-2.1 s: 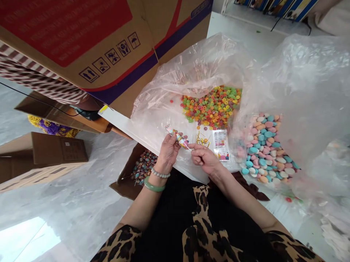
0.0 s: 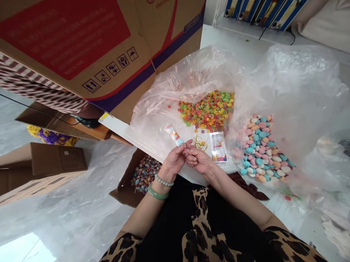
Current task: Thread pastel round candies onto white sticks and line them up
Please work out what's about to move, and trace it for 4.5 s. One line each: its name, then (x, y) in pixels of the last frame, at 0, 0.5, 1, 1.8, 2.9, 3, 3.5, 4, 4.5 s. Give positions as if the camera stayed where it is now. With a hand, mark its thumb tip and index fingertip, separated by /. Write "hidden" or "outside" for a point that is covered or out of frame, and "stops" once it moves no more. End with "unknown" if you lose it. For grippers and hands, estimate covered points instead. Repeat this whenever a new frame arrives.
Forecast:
wrapped candy skewer: (175, 136) (173, 139) (189, 139) (183, 135) (190, 137) (190, 137) (190, 135) (196, 189) hidden
single gold twist tie: hidden hidden hidden (203, 134) (184, 145) (184, 146) (183, 145) hidden hidden
left hand: (186, 143)/(191, 144) (186, 144)/(189, 143) (191, 154)/(191, 160) (181, 145)/(180, 149) (187, 146)/(186, 154) (187, 147)/(186, 154) (186, 146)/(186, 153) (187, 172)/(183, 174) (189, 155)/(191, 155)
right hand: (185, 149)/(187, 154) (185, 148)/(183, 154) (188, 148)/(189, 144) (205, 135)/(202, 135) (191, 147)/(188, 151) (191, 147)/(188, 151) (187, 147)/(190, 149) (190, 177)/(184, 174) (192, 148)/(192, 155)

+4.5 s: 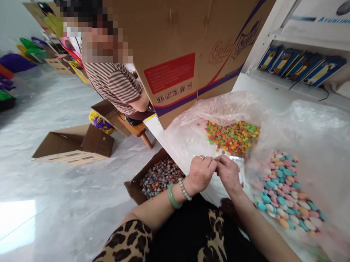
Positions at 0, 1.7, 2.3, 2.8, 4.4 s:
stack of printed candy wrappers: (240, 167) (240, 167) (236, 161) (233, 168) (309, 195)
left hand: (213, 165)/(213, 166) (156, 180)/(155, 179) (215, 165)/(222, 160) (213, 159)/(211, 161) (288, 186)/(274, 183)
right hand: (216, 161)/(214, 167) (212, 178)/(210, 179) (235, 172)/(240, 168) (231, 178)/(232, 180) (273, 188)/(274, 173)

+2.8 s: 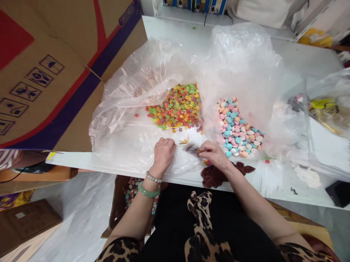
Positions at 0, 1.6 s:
stack of printed candy wrappers: (193, 150) (263, 142)
left hand: (175, 144)/(174, 147) (242, 135)/(231, 138)
right hand: (198, 152)/(200, 154) (232, 146)/(227, 129)

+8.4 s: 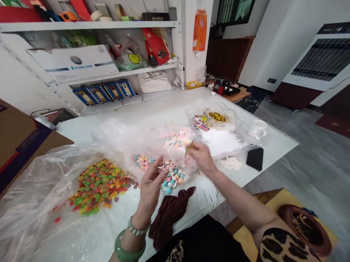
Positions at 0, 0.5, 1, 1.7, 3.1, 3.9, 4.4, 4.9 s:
few gold twist ties: (190, 148) (212, 116) hidden hidden hidden hidden hidden hidden
dark brown cloth: (170, 213) (170, 213) (170, 213) (178, 204) (200, 201) (235, 169) stops
left hand: (167, 170)/(163, 159) (161, 193)/(163, 193) (153, 201)/(156, 187) (164, 227)/(171, 215) (156, 212)/(154, 205) (180, 213)/(181, 217) (190, 200)/(191, 203) (193, 170)/(186, 170)
right hand: (189, 151)/(185, 149) (217, 117)/(214, 117) (171, 201)/(169, 204) (203, 188)/(201, 186) (214, 185)/(212, 183) (204, 179)/(204, 181) (207, 172)/(208, 165) (199, 164)/(197, 166)

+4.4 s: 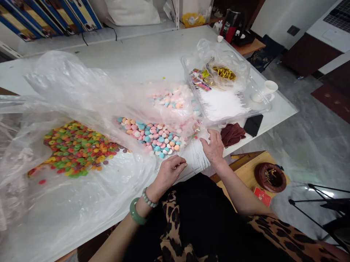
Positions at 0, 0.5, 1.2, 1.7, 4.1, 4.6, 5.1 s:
bundle of white sticks: hidden hidden hidden hidden (196, 152) (207, 174) (182, 162)
left hand: (186, 163)/(187, 166) (189, 135)/(182, 135) (177, 116)/(176, 120) (190, 136)/(193, 129) (183, 161)/(187, 161) (183, 160)/(186, 161) (142, 161)/(156, 147)
right hand: (204, 137)/(205, 130) (197, 129)/(193, 130) (203, 136)/(198, 137) (199, 129)/(195, 124) (192, 146)/(193, 145) (201, 171)/(202, 171) (177, 166)/(175, 165)

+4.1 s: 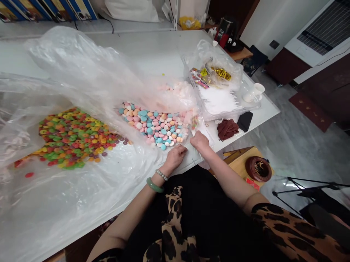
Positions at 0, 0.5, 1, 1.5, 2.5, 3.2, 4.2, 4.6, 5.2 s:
bundle of white sticks: (195, 145) (208, 161) (186, 149) (171, 162) hidden (168, 150) (183, 140) stops
single white stick: hidden hidden hidden hidden hidden (162, 165) (181, 152) stops
left hand: (184, 153)/(188, 153) (184, 151)/(187, 152) (155, 143)/(165, 132) (174, 155)/(178, 143) (161, 151)/(158, 137) (151, 153)/(152, 158) (165, 148)/(166, 147) (159, 146)/(161, 145) (151, 148)/(148, 146)
right hand: (192, 139)/(193, 138) (203, 159)/(203, 159) (182, 152)/(180, 152) (172, 161)/(168, 162) (155, 165)/(158, 167) (159, 161)/(161, 162) (176, 148)/(175, 147) stops

